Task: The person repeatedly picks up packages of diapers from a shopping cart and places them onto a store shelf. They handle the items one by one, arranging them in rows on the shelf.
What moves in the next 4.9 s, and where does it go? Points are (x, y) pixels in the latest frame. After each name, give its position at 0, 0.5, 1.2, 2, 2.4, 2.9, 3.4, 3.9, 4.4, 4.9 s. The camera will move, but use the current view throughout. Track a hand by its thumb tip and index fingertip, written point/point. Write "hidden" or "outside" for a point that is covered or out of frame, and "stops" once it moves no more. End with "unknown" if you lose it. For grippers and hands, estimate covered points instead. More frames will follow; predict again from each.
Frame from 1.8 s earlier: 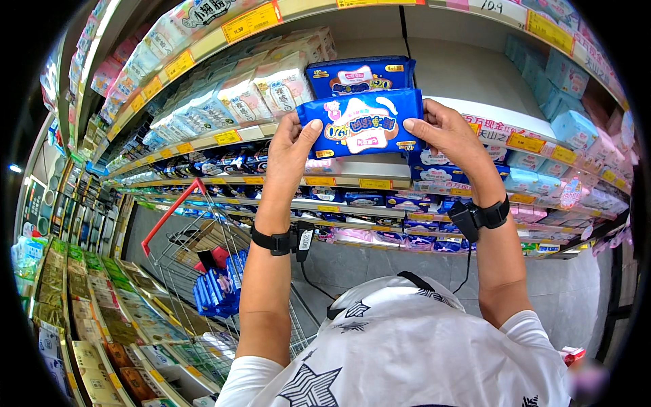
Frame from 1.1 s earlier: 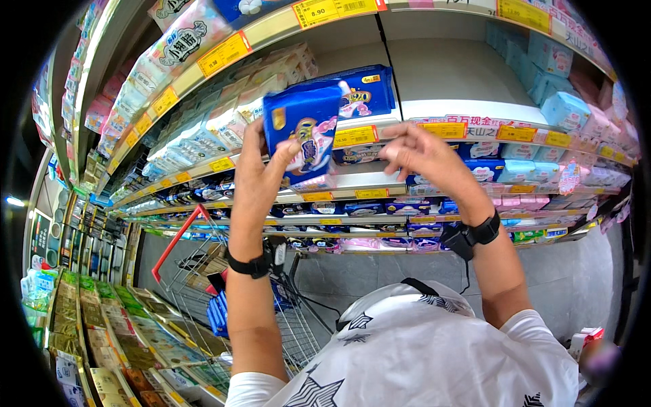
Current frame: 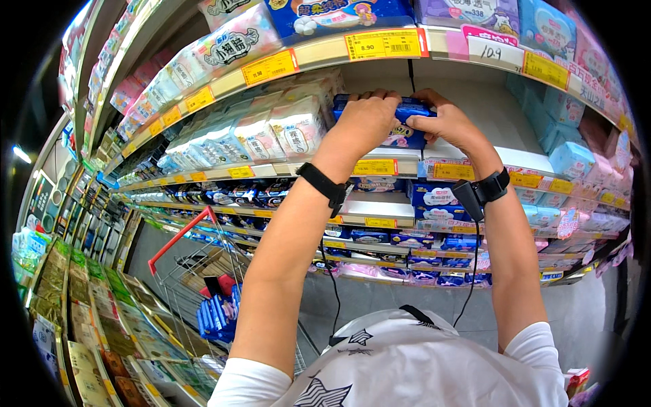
blue sanitary pad pack: (395, 127) (385, 120) (380, 118) (366, 118) (367, 118) (400, 106) (379, 92) (374, 96) (376, 96) (369, 100)
bunch of blue sanitary pad packs: (405, 103) (394, 94) (390, 93) (365, 93) (358, 95) (399, 82) (397, 99) (388, 104) (390, 102) (378, 101)
left hand: (396, 121)/(396, 102) (381, 114)/(379, 94) (376, 116)/(374, 86) (249, 248)/(242, 238) (256, 250)/(251, 239) (286, 254)/(283, 240) (283, 267)/(281, 255) (295, 265)/(294, 254) (301, 272)/(301, 262) (300, 276)/(299, 268)
right hand: (409, 121)/(412, 99) (398, 117)/(405, 91) (396, 118)/(410, 82) (320, 240)/(318, 234) (377, 122)/(379, 84) (400, 106)/(412, 83) (365, 82)/(373, 74) (360, 87)/(368, 75) (361, 81)/(370, 70) (345, 72)/(355, 74)

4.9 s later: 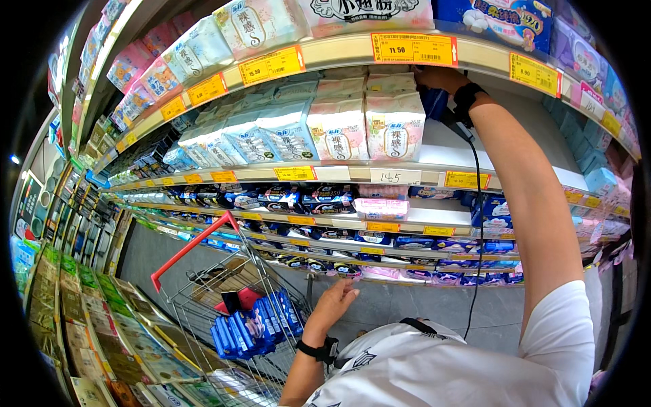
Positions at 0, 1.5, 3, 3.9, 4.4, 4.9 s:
blue sanitary pad pack: (429, 102) (429, 106) (423, 105) (426, 104) (461, 115) (468, 139)
bunch of blue sanitary pad packs: (439, 104) (442, 111) (435, 110) hidden hidden (460, 109)
left hand: (357, 292)/(351, 282) (355, 300)/(349, 291) (352, 302)/(344, 297) (352, 306)/(343, 301) (359, 304)/(350, 298) (385, 284)/(378, 275)
right hand: (409, 68)/(416, 72) (418, 80)/(426, 81) (411, 81)/(418, 79) (406, 74)/(406, 67) (465, 108)/(466, 86) (485, 134)/(472, 100)

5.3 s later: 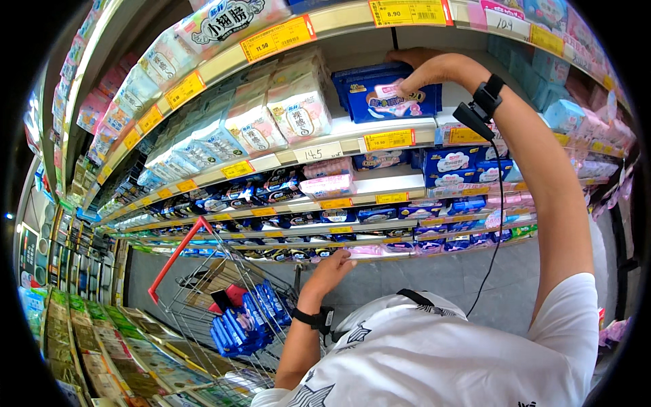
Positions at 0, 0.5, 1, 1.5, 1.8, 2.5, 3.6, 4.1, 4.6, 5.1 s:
blue sanitary pad pack: (392, 99) (383, 103) (377, 104) (379, 105) (390, 103) (388, 103) (380, 104) stops
bunch of blue sanitary pad packs: (372, 71) (366, 77) (369, 76) (387, 75) (396, 75) (396, 77) hidden hidden hidden hidden
left hand: (354, 263)/(348, 256) (357, 264)/(350, 258) (353, 196)/(345, 180) (374, 111)/(362, 73) (377, 106)/(369, 71) (378, 107)/(367, 74) (230, 280)/(226, 274) (256, 317)/(251, 321) (250, 328)/(240, 330) (251, 326)/(242, 330)
right hand: (403, 97)/(390, 63) (387, 105)/(388, 63) (395, 97)/(398, 55) (407, 103)/(405, 71) (415, 105)/(411, 79) (403, 113)/(404, 87) (344, 233)/(341, 235) (295, 274)/(297, 276) stops

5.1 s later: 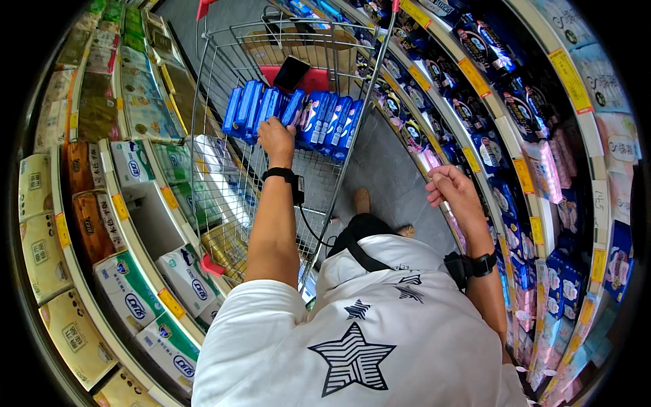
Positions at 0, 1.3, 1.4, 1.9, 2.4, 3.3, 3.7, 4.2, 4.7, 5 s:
blue sanitary pad pack: (270, 108) (501, 181) (512, 184) (520, 190) (522, 195) (584, 263) (591, 276) (571, 223) (568, 213) (577, 231)
left hand: (289, 127)/(275, 122) (491, 138)/(489, 129) (503, 142)/(501, 134) (513, 149)/(512, 146) (522, 153)/(518, 149) (601, 244)/(608, 214) (613, 255)/(612, 221) (593, 236)/(591, 260) (592, 230)/(591, 258) (607, 223)/(604, 223)
right hand: (437, 177)/(429, 175) (538, 210)/(537, 179) (543, 215)/(544, 184) (554, 220)/(545, 197) (556, 227)/(548, 202) (582, 304)/(591, 278) (586, 314)/(592, 295) (524, 329)/(560, 322) (532, 324)/(561, 315) (556, 335)/(587, 310)

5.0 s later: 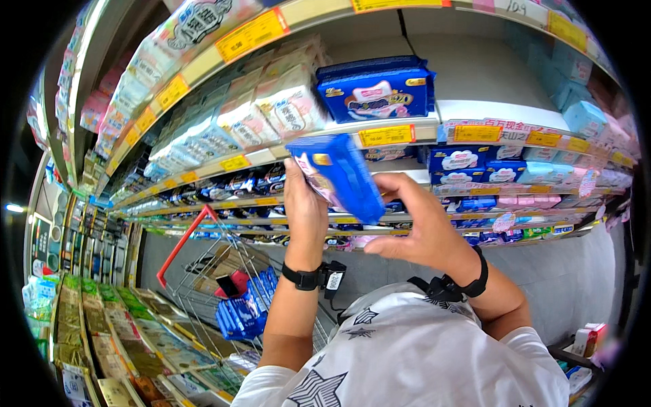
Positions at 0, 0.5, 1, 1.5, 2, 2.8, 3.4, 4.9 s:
blue sanitary pad pack: (374, 97) (374, 97) (392, 65) (394, 61) (403, 57) hidden hidden hidden
bunch of blue sanitary pad packs: (370, 67) (370, 67) (392, 57) (392, 49) (400, 46) hidden hidden hidden
blue sanitary pad pack: (336, 177) (388, 107) (382, 98) (380, 89) (398, 82) (375, 86) stops
blue sanitary pad pack: (211, 317) (211, 317) (211, 317) (211, 317) (211, 317) (211, 317) (220, 319) (292, 235)
left hand: (290, 161)/(313, 149) (372, 119)/(313, 51) (392, 108)/(364, 53) (389, 93)/(376, 43) (405, 95)/(377, 45) (237, 203)/(227, 187) (227, 315)/(224, 321) (263, 230)/(274, 221)
right hand: (363, 248)/(372, 182) (427, 122)/(427, 98) (414, 106)/(423, 93) (411, 94)/(428, 80) (408, 90)/(423, 65) (354, 206)/(348, 193) (280, 277)/(274, 270) (313, 210)/(313, 199)

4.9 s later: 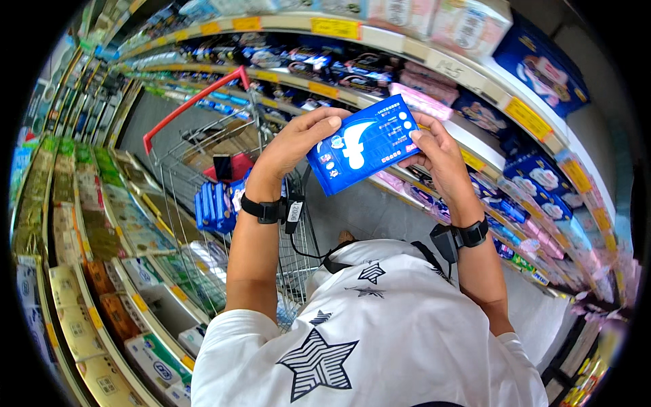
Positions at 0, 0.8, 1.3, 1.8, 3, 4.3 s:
blue sanitary pad pack: (363, 143) (449, 137) (443, 137) (439, 137) (435, 148) (580, 151)
left hand: (340, 122)/(350, 117) (366, 95)/(396, 116) (363, 99)/(395, 121) (415, 135)/(409, 127) (370, 109)/(386, 131) (498, 108)/(481, 42)
right hand: (414, 131)/(407, 117) (476, 146)/(465, 148) (471, 142)/(461, 154) (459, 144)/(448, 159) (469, 134)/(458, 148) (558, 161)/(558, 126)

